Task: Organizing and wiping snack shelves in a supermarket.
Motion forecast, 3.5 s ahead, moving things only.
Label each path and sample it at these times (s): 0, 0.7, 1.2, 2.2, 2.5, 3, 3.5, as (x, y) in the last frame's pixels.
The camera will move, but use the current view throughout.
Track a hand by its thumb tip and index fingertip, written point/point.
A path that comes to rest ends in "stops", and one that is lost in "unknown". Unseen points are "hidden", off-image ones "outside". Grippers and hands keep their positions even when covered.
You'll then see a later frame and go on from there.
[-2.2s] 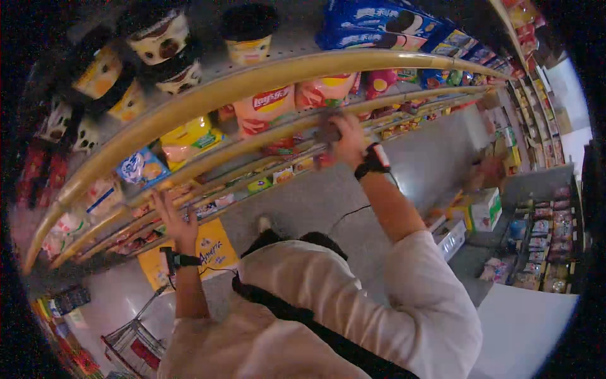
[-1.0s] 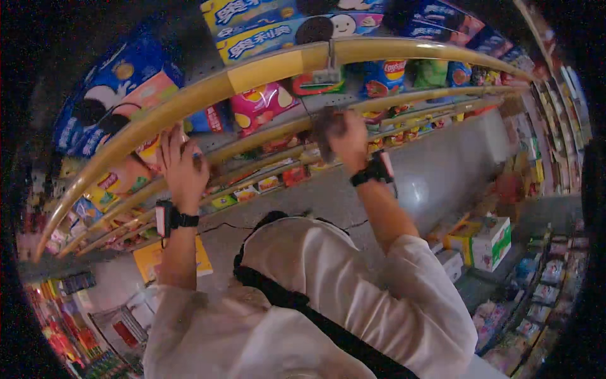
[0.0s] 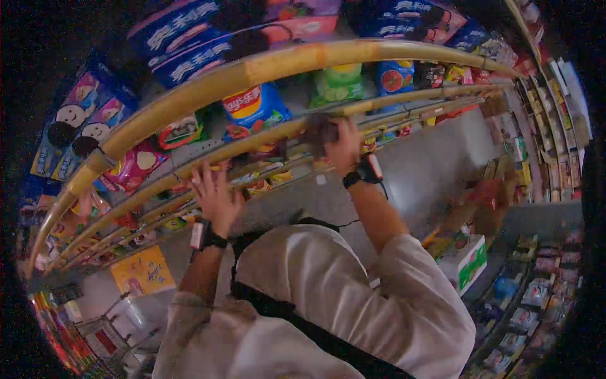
dark brown wiping cloth: (320, 133) (325, 128) (374, 115) (434, 102) (447, 99) (471, 95) (456, 98)
left hand: (235, 189)/(223, 163) (249, 186)/(233, 164) (344, 155)/(350, 135) (401, 136)/(401, 120) (434, 118)/(437, 107) (441, 111)/(443, 97) (439, 111)/(441, 101)
right hand: (331, 136)/(334, 121) (328, 130)/(335, 117) (372, 120)/(377, 106) (431, 104)/(437, 95) (446, 100)/(449, 93) (470, 95)/(473, 89) (451, 97)/(453, 90)

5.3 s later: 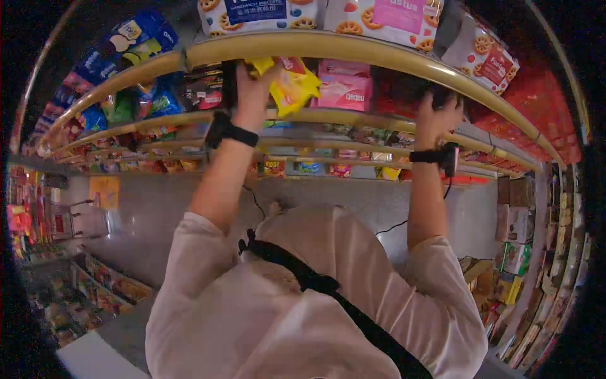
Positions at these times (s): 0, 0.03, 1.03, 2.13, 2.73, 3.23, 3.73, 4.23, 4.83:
dark brown wiping cloth: (438, 97) (432, 96) (419, 91) stops
yellow Nabati wafer pack: (292, 85) (290, 85) (279, 110) (280, 89) (276, 89) (277, 89) stops
yellow Nabati wafer pack: hidden hidden (303, 75) (277, 67) stops
pink Nabati wafer pack: (342, 94) (342, 94) (342, 94) (342, 94) (342, 94) (339, 92) (338, 93) (380, 147) (403, 158)
pink Nabati wafer pack: (344, 68) (344, 68) (344, 68) (344, 68) (344, 68) (344, 68) (344, 68) (356, 81) (351, 109)
left hand: (283, 65)/(267, 51) (281, 69)/(266, 58) (253, 101)/(249, 95) (252, 76)/(252, 62) (263, 69)/(260, 62) (271, 102)/(270, 88) (310, 112)/(316, 102) (354, 83)/(355, 64) (335, 117)/(325, 89)
right hand: (429, 95)/(450, 92) (419, 94)/(441, 89) (330, 73)/(340, 64) (307, 86)/(311, 73) (302, 97)/(306, 82) (357, 101)/(361, 90) (353, 99)/(352, 78) (399, 156)/(402, 146) (410, 173)/(422, 163)

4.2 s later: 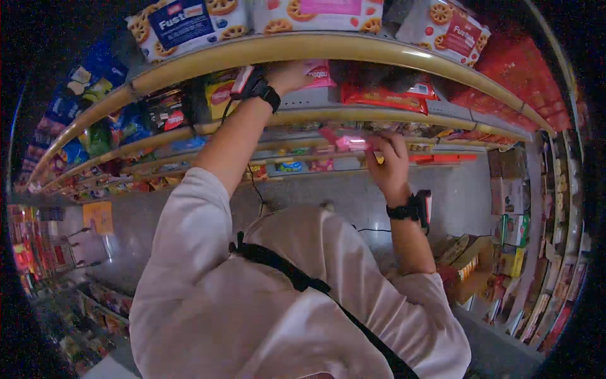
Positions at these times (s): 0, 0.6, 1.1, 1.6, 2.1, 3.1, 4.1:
pink Nabati wafer pack: (347, 141) (375, 148) (356, 106) (360, 86) (367, 90) (365, 137) (357, 131)
pink Nabati wafer pack: (316, 75) (307, 107) (307, 78) (310, 92) stops
left hand: (315, 78)/(315, 58) (295, 117)/(278, 91) (297, 86)/(274, 64) (300, 97)/(296, 75) (301, 80)/(296, 59) (283, 32)/(272, 22) (303, 71)/(296, 53)
right hand: (370, 148)/(370, 137) (385, 163)/(396, 150) (373, 118)/(380, 101) (375, 90)/(379, 74) (387, 89)/(390, 73) (378, 136)/(381, 121) (375, 130)/(379, 118)

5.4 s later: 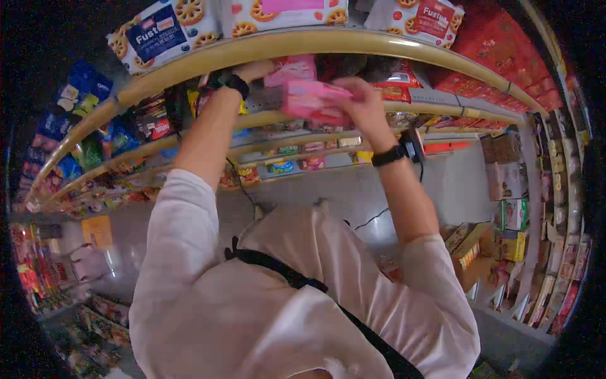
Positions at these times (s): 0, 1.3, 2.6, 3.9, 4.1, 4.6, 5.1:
pink Nabati wafer pack: (317, 102) (325, 101) (292, 89) (287, 89) stops
black Nabati wafer packs: (152, 121) (152, 121) (152, 121) (155, 128) (168, 125) (156, 121) (148, 165)
left hand: (280, 62)/(277, 46) (273, 61)/(269, 53) (268, 103)/(273, 74) (148, 169)/(143, 158) (148, 185)/(144, 174) (144, 193)/(140, 185) (138, 189)/(135, 160)
right hand: (331, 98)/(335, 85) (323, 120)/(328, 107) (312, 98)/(319, 73) (152, 124)/(153, 99) (146, 125)/(150, 96) (167, 141)/(152, 105) (144, 175)/(154, 155)

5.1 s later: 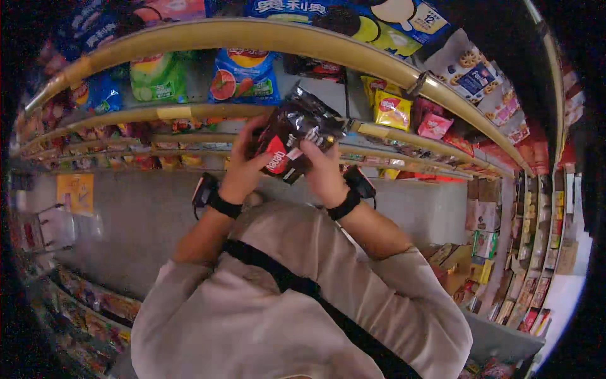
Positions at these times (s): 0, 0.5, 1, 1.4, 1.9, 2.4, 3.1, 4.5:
black Nabati wafer packs: (297, 134) (231, 139) (239, 141) (253, 134) (258, 132) (279, 117) (290, 125) (281, 125)
black Nabati wafer pack: (316, 67) (305, 64) (307, 66) (311, 78) (305, 66) (313, 69) (327, 74) (317, 78)
left hand: (276, 159)/(259, 118) (213, 155)/(202, 131) (224, 147)/(208, 116) (238, 139)/(227, 114) (240, 138)/(229, 116) (264, 124)/(259, 98) (279, 120)/(278, 107) (267, 121)/(263, 103)
right hand: (297, 145)/(307, 125) (305, 83)/(313, 59) (310, 77)/(316, 54) (319, 74)/(323, 53) (304, 70)/(323, 48) (320, 92)/(307, 91) (348, 74)/(346, 67) (338, 76)/(343, 63)

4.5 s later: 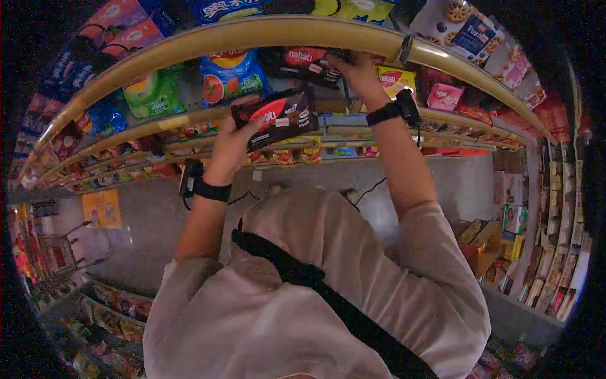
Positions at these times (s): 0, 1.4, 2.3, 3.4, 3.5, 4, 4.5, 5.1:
dark brown wiping cloth: hidden hidden hidden (491, 111) (484, 130) (344, 117) (366, 135) (450, 132)
black Nabati wafer packs: (276, 117) (314, 76) (314, 80) (318, 77) stops
left hand: (262, 116)/(257, 98) (300, 85)/(297, 55) (316, 50)/(308, 37) (311, 110)/(315, 85) (326, 140)/(327, 123) (323, 208)/(327, 196) (357, 165)/(345, 144) (394, 75)/(383, 53)
right hand: (330, 58)/(334, 44) (341, 78)/(347, 58) (376, 120)/(385, 100) (489, 116)/(497, 117) (482, 133)/(492, 135) (337, 127)/(347, 117) (374, 138)/(384, 125) (449, 145)/(461, 134)

